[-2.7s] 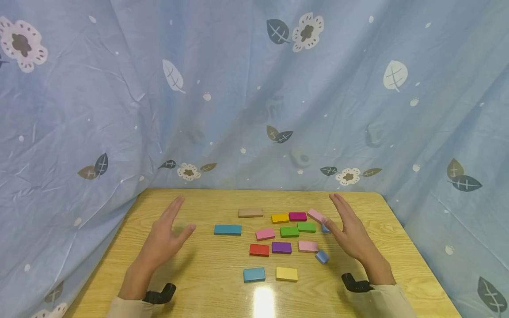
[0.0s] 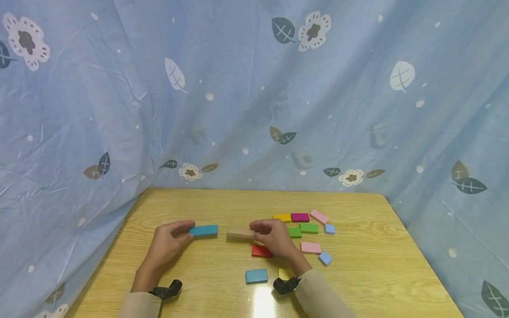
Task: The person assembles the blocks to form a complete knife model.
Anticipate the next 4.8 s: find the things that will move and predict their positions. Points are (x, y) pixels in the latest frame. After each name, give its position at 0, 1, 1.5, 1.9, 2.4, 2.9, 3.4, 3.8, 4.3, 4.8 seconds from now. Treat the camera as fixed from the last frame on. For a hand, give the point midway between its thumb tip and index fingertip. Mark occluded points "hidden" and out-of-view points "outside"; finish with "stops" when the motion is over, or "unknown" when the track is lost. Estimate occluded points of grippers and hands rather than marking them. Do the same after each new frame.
long teal-blue block: (204, 231) (222, 234) stops
long tan wooden block: (241, 234) (252, 235) stops
left hand: (194, 231) (214, 233) stops
right hand: (252, 232) (260, 239) (257, 239) (257, 239) (273, 231) (287, 234) (285, 237) (282, 234) (279, 237) (277, 238)

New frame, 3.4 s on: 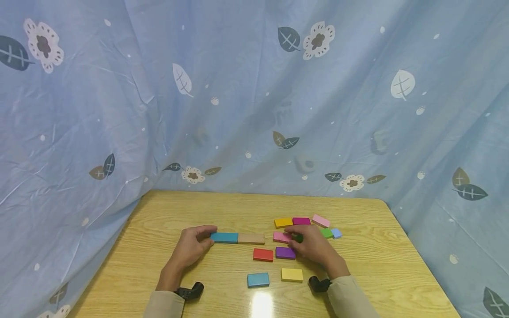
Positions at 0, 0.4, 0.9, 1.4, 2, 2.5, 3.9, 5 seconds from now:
right hand: (287, 240) (284, 237) (281, 240) (279, 242) (278, 242) (278, 242) (315, 236) (302, 238)

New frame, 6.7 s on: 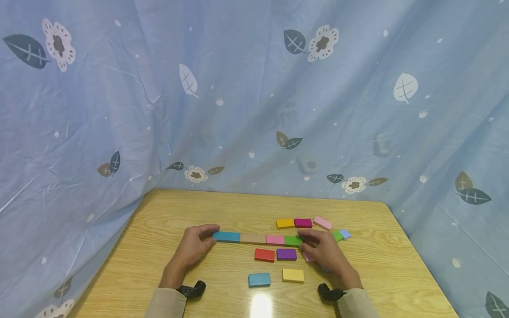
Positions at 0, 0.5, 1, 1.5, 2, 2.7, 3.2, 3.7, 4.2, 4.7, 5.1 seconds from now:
green block: (336, 237) (330, 239) (327, 238) (327, 243) (333, 244) (317, 239) (315, 242) stops
right hand: (302, 241) (331, 238) (331, 235) (335, 240) (340, 243) (325, 238) (322, 240) (320, 241) (320, 241) (321, 240) (313, 244)

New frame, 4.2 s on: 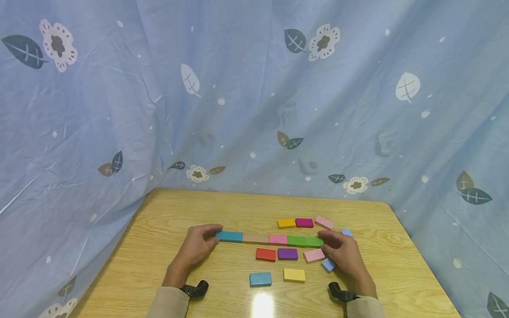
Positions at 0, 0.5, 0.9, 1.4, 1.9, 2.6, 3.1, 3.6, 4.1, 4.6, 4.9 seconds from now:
right hand: (322, 241) (323, 240) (314, 244) (295, 254) (293, 257) (290, 254) (285, 254) (284, 252) (283, 252) (272, 256) (266, 265)

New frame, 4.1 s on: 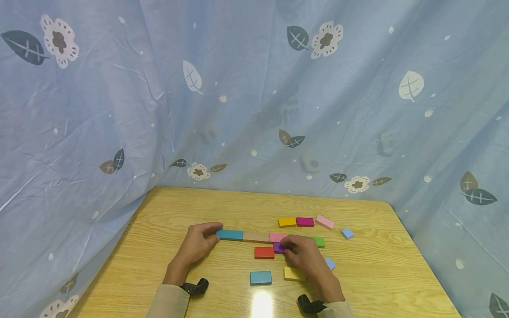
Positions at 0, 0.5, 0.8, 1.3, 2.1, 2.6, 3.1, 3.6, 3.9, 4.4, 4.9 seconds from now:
right hand: (284, 251) (273, 255) (266, 263) (271, 264) (265, 254) (268, 248) (267, 248) (265, 250) (266, 249) (278, 251) (311, 267)

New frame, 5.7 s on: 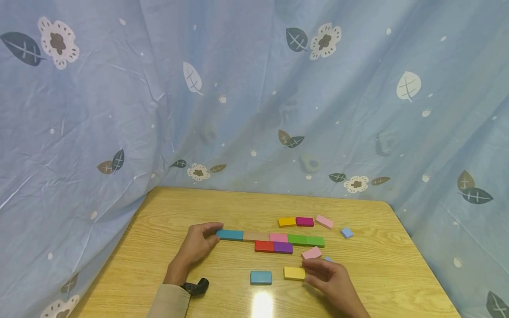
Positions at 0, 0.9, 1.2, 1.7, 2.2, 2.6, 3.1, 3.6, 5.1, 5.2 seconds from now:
pale yellow block: (294, 273) (288, 267) (273, 261) (266, 263) (265, 261) (264, 257) stops
right hand: (306, 271) (297, 268) (281, 261) (272, 264) (271, 263) (268, 260) (269, 259) (278, 254) (317, 258) (317, 259)

